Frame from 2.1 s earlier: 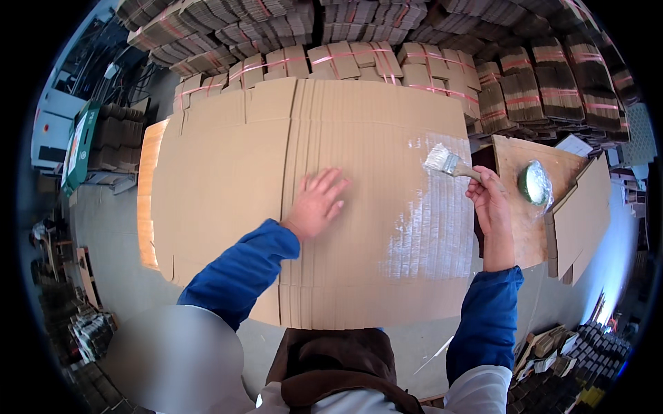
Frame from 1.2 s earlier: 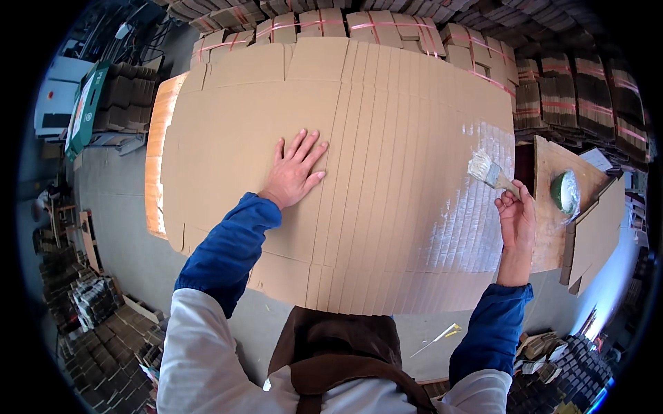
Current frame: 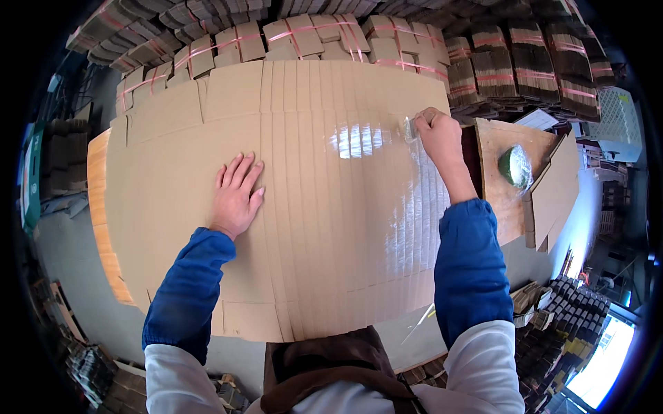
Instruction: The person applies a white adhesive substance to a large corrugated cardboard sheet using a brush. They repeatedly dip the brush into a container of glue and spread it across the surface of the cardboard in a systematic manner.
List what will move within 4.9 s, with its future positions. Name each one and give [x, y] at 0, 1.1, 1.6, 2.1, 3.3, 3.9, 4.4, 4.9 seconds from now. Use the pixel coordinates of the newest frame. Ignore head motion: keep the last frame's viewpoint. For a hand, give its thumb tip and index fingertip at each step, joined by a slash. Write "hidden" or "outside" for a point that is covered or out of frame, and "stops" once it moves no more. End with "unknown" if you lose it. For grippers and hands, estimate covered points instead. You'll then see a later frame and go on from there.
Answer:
wooden-handled glue brush: [415, 125] [347, 160] [418, 161] [415, 144] [395, 202] [368, 177] [418, 127] [427, 123]
right hand: [406, 115]/[409, 119] [363, 179]/[357, 170] [413, 177]/[414, 172] [411, 159]/[406, 151] [405, 219]/[403, 210] [391, 181]/[391, 175] [419, 137]/[417, 129] [429, 123]/[426, 119]

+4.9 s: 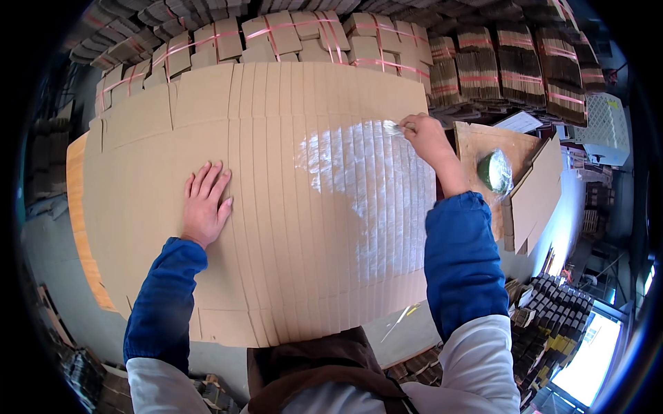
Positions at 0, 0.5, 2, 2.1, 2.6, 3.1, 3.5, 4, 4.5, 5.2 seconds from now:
wooden-handled glue brush: [399, 128] [405, 130] [311, 123] [326, 127] [319, 154] [355, 178] [362, 165] [363, 144] [381, 172] [400, 177]
right hand: [401, 129]/[399, 124] [408, 131]/[405, 125] [322, 124]/[326, 121] [333, 123]/[338, 121] [327, 162]/[328, 157] [347, 203]/[346, 197] [366, 184]/[364, 178] [378, 160]/[376, 153] [387, 181]/[388, 174] [389, 189]/[391, 183]

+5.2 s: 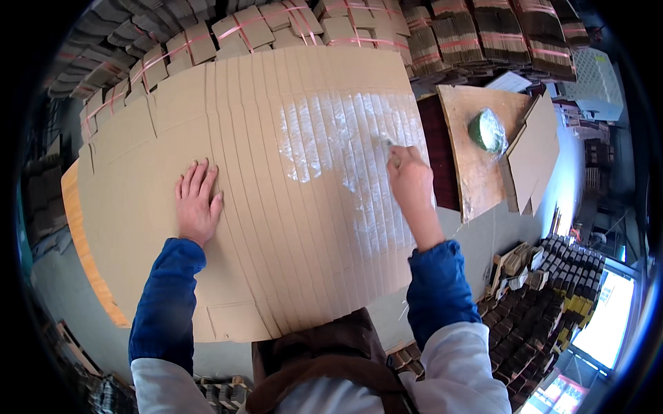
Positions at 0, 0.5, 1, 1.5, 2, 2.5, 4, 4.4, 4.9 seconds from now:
wooden-handled glue brush: [388, 145] [378, 104] [363, 96] [342, 98] [322, 188] [352, 187] [499, 143] [503, 146] [386, 197]
right hand: [378, 159]/[380, 153] [380, 116]/[377, 106] [368, 105]/[363, 97] [348, 99]/[346, 93] [344, 194]/[341, 187] [347, 218]/[345, 207] [502, 143]/[501, 141] [513, 147]/[509, 143] [414, 203]/[408, 191]

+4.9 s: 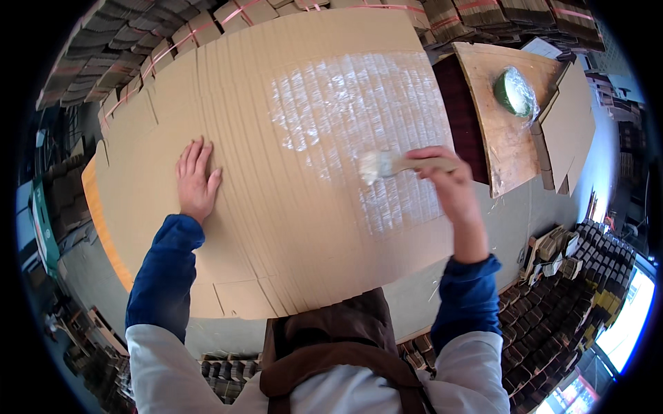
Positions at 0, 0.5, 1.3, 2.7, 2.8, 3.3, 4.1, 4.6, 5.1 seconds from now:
wooden-handled glue brush: [394, 164] [313, 199] [305, 169] [346, 243] [360, 236] [441, 254] [350, 256] [373, 248] [421, 232]
left hand: [215, 171]/[208, 145] [225, 165]/[216, 140] [223, 167]/[215, 141] [219, 162]/[213, 138] [219, 163]/[212, 139] [218, 156]/[210, 133] [255, 218]/[240, 196] [252, 220]/[237, 198] [249, 220]/[234, 199]
right hand: [426, 170]/[419, 157] [340, 194]/[336, 182] [328, 186]/[320, 176] [347, 262]/[345, 253] [364, 257]/[363, 249] [442, 269]/[446, 255] [353, 276]/[348, 272] [373, 270]/[368, 264] [412, 249]/[410, 239]

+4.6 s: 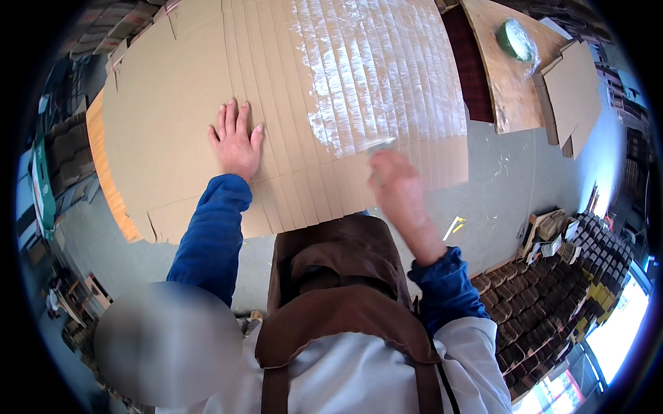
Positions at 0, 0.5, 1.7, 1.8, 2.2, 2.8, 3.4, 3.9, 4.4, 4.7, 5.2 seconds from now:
wooden-handled glue brush: [381, 148] [429, 144] [386, 137] [391, 126] [387, 112] [342, 116] [346, 69] [344, 41] [336, 20] [352, 17] [341, 39]
right hand: [381, 174]/[376, 165] [420, 162]/[419, 150] [384, 159]/[379, 152] [399, 148]/[395, 142] [391, 140]/[385, 129] [360, 134]/[353, 127] [357, 93]/[345, 84] [352, 46]/[352, 43] [338, 20]/[340, 20] [352, 18]/[355, 18] [343, 41]/[344, 38]

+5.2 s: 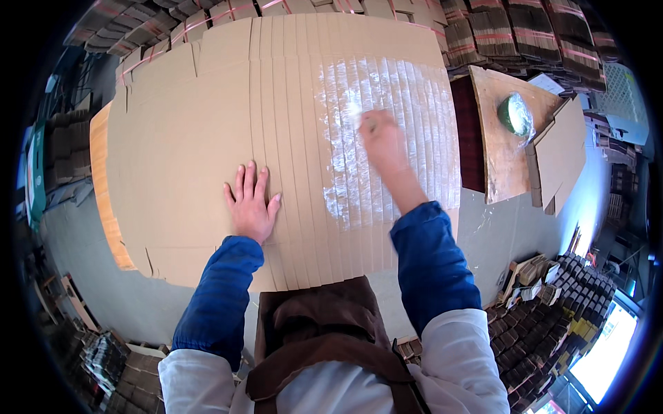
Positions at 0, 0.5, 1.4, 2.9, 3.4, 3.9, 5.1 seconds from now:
wooden-handled glue brush: [360, 117] [352, 173] [408, 146] [388, 215] [435, 219] [418, 178] [465, 154]
right hand: [363, 120]/[363, 116] [371, 181]/[365, 176] [408, 153]/[409, 146] [395, 233]/[396, 224] [427, 237]/[427, 228] [421, 194]/[420, 186] [467, 165]/[464, 155]

